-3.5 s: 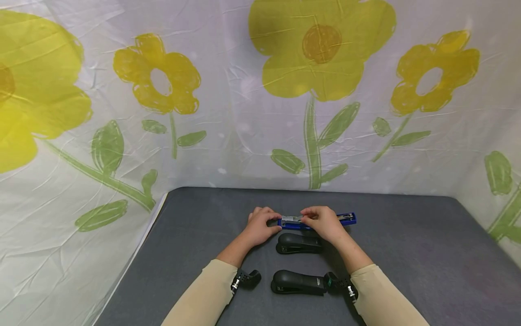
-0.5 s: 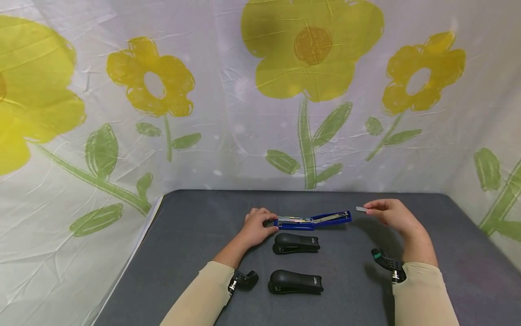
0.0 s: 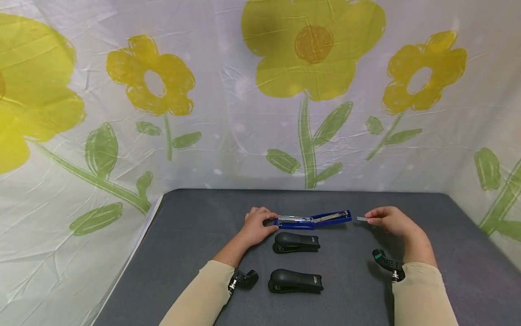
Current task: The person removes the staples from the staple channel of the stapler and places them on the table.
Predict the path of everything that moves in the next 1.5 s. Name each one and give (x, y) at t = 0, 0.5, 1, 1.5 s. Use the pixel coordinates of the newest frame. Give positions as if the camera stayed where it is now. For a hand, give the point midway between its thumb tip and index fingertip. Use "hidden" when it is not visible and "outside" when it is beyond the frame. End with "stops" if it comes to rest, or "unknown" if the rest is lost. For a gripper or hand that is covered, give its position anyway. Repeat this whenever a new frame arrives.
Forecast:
right hand: (360, 219) (361, 226) (359, 210) (347, 193)

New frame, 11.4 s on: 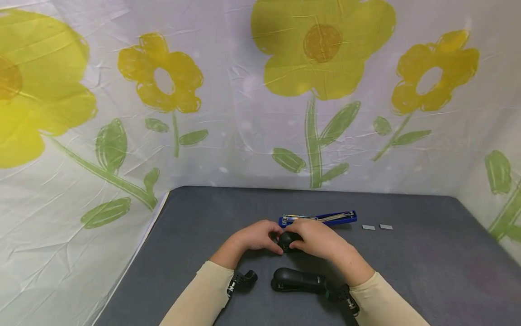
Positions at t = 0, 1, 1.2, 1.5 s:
black stapler: (291, 242) (302, 246) (304, 247) (307, 247)
right hand: (282, 240) (300, 226) (308, 226) (323, 228)

